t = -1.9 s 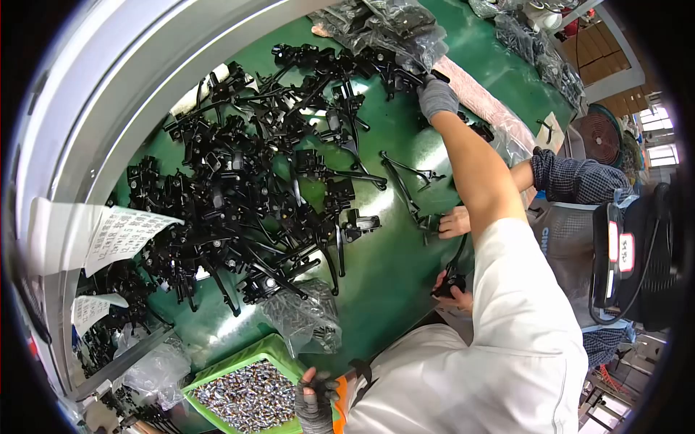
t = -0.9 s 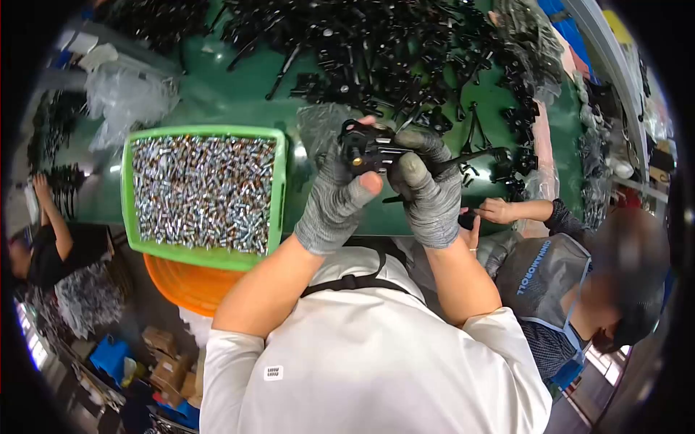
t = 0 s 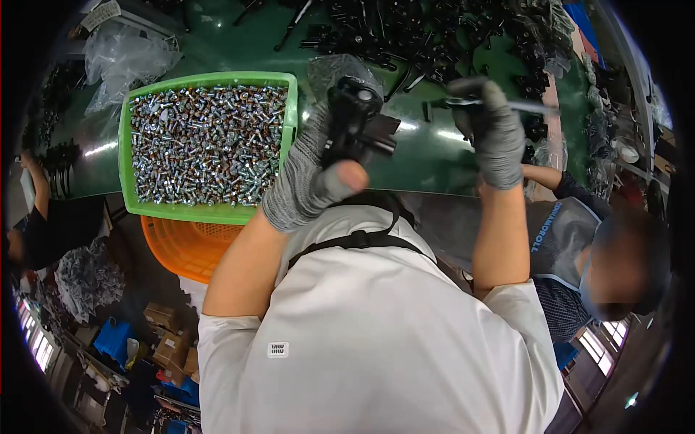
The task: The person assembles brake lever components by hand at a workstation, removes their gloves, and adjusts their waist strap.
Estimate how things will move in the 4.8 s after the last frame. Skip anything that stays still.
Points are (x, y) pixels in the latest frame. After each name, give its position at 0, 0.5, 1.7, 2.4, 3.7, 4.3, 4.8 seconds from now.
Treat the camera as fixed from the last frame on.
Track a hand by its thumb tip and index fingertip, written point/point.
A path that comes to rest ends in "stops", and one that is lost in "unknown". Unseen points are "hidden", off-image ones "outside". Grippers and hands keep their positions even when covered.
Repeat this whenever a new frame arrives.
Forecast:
black brake master cylinder housing: (356, 122) (396, 165) (381, 199) (360, 193) (351, 220) (324, 221) outside
black brake lever blade: (489, 105) (433, 115) (404, 126) (350, 108) (374, 148) (394, 152) hidden
left hand: (353, 141)/(354, 99) (385, 204)/(409, 137) (366, 153)/(395, 171) (334, 157)/(358, 154) (353, 176)/(372, 180) (345, 188)/(339, 170) (292, 127)/(290, 123)
right hand: (484, 83)/(455, 93) (453, 115)/(438, 102) (414, 133)/(398, 138) (491, 108)/(491, 108) (385, 165)/(364, 145) (374, 180)/(361, 164) outside

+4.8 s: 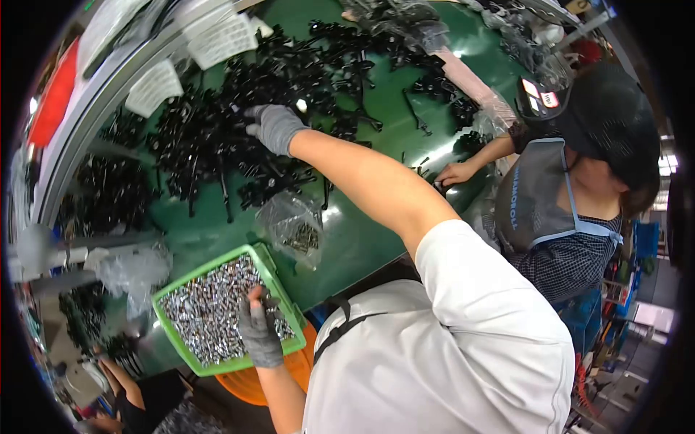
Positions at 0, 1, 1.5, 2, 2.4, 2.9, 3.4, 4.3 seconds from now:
black brake master cylinder housing: hidden (315, 151) (309, 222) (323, 259) (328, 285) (332, 294) (323, 293) (319, 303)
black brake lever blade: (415, 112) (415, 112) (410, 107) (320, 173) (310, 228) (326, 232) (313, 226) hidden
left hand: (252, 303)/(258, 289) (289, 166)/(304, 157) (294, 220)/(300, 203) (266, 239)/(324, 230) (283, 258)/(326, 248) (306, 268)/(337, 268) (296, 270)/(329, 263) (301, 283)/(310, 273)
right hand: (251, 129)/(252, 117) (327, 162)/(321, 151) (410, 112)/(418, 106) (322, 156)/(312, 153) (321, 225)/(295, 216) (321, 239)/(310, 236) (397, 150)/(401, 146) (316, 284)/(315, 284)

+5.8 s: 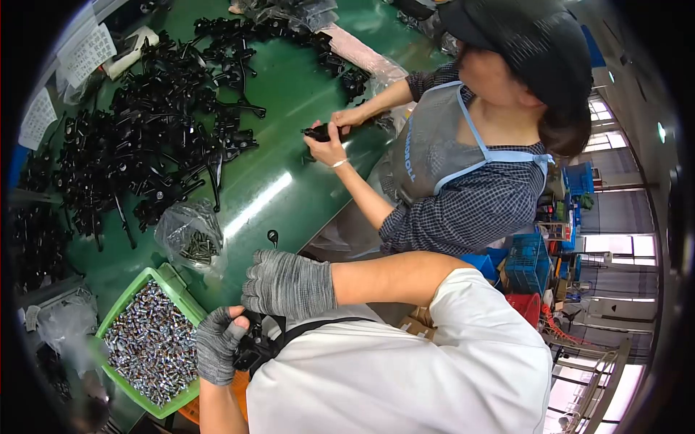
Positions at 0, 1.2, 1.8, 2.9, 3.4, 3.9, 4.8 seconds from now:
black brake master cylinder housing: (255, 344) (216, 90) hidden hidden hidden hidden hidden
black brake master cylinder housing: hidden hidden hidden hidden (145, 158) (185, 285) (222, 292)
black brake lever blade: hidden hidden hidden (293, 108) (293, 108) (289, 105) (213, 205)
left hand: (244, 319)/(241, 310) (176, 326)/(185, 313) (182, 304)/(193, 296) (177, 274)/(190, 269) (141, 206)/(142, 193) (160, 283)/(176, 259) (165, 285)/(210, 253)
right hand: (270, 304)/(268, 298) (224, 82)/(226, 80) (172, 81)/(178, 81) (228, 26)/(232, 17) (151, 157)/(164, 139) (272, 122)/(281, 113) (175, 222)/(179, 214)

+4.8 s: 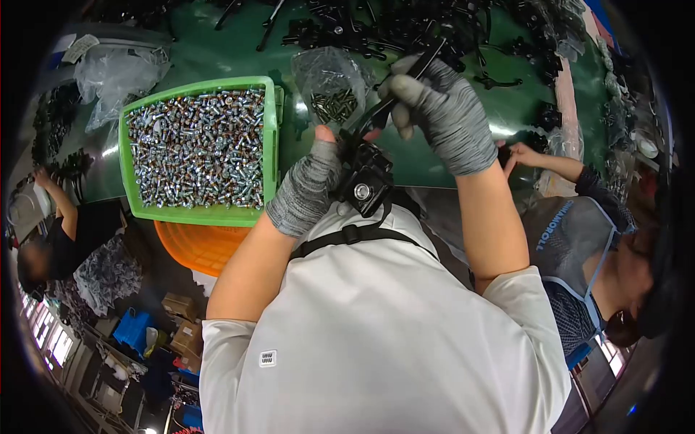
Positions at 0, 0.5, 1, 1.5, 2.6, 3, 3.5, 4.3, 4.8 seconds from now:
black brake master cylinder housing: (364, 179) (343, 192) (298, 201) (289, 206) (307, 196) (306, 218) (311, 210) (308, 213) (307, 217)
black brake lever blade: (400, 91) (384, 107) (306, 105) (286, 110) (311, 135) (349, 131) (375, 140) (387, 155) (391, 168)
left hand: (316, 119)/(375, 131) (334, 145)/(362, 149) (264, 164)/(308, 157) (252, 175)/(295, 159) (284, 157)/(316, 160) (308, 176)/(317, 172) (324, 182)/(322, 174) (328, 183)/(327, 175) (330, 192)/(331, 185)
right hand: (399, 80)/(393, 73) (360, 110)/(365, 105) (342, 108)/(339, 100) (330, 107)/(332, 97) (324, 144)/(316, 122) (346, 165)/(343, 157) (354, 169)/(355, 165) (355, 180)/(340, 164) (356, 190)/(348, 180)

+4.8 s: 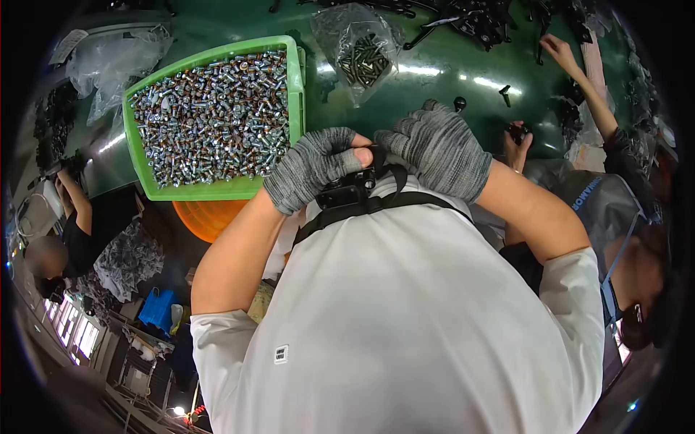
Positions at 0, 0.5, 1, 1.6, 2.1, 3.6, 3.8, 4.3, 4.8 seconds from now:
black brake master cylinder housing: (347, 186) (337, 166) outside hidden hidden hidden hidden hidden hidden
black brake lever blade: (429, 130) (419, 111) hidden hidden hidden hidden hidden hidden hidden
black brake master cylinder housing: hidden hidden (579, 121) (579, 121) (578, 114) (436, 82) (425, 95) (403, 143) (377, 160)
black brake lever blade: hidden hidden hidden hidden hidden (529, 27) (475, 18) (441, 76) (397, 67)
left hand: (374, 158)/(371, 150) (358, 134)/(355, 128) (262, 73)/(284, 65) (289, 99)/(305, 94) (315, 96)/(325, 91) (411, 48)/(438, 49) (428, 75)/(427, 63) (391, 85)/(419, 102) (356, 114)/(395, 119)
right hand: (399, 154)/(389, 143) (386, 137)/(379, 120) outside (526, 27)/(532, 30) (578, 95)/(583, 98) (531, 40)/(532, 33) (494, 31)/(486, 13) (456, 87)/(436, 72) (461, 85)/(464, 66)

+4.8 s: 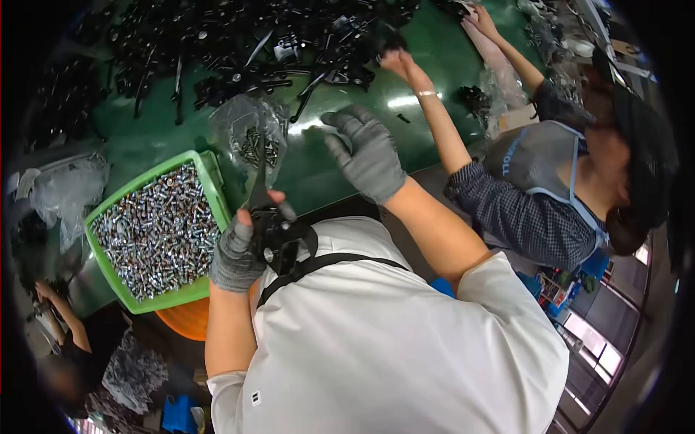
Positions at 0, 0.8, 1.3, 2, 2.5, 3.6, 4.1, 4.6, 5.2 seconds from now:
black brake master cylinder housing: (277, 239) (275, 239) (284, 245) (271, 269) (267, 269) outside hidden hidden hidden
black brake lever blade: (262, 157) (249, 151) (255, 164) (297, 184) (313, 192) hidden hidden hidden hidden
black brake master cylinder housing: hidden hidden hidden hidden hidden hidden outside outside (242, 134)
left hand: (238, 215)/(282, 198) (242, 215)/(280, 194) (252, 225)/(281, 216) (251, 233)/(288, 230) (275, 243)/(278, 229) (200, 240)/(215, 217) (206, 231)/(219, 218) (219, 197)/(233, 186) (199, 133)/(227, 118)
right hand: (333, 138)/(328, 120) (310, 168)/(308, 152) (279, 222)/(273, 213) (297, 210)/(272, 205) (303, 220)/(286, 210) outside outside outside (293, 142)/(276, 121)

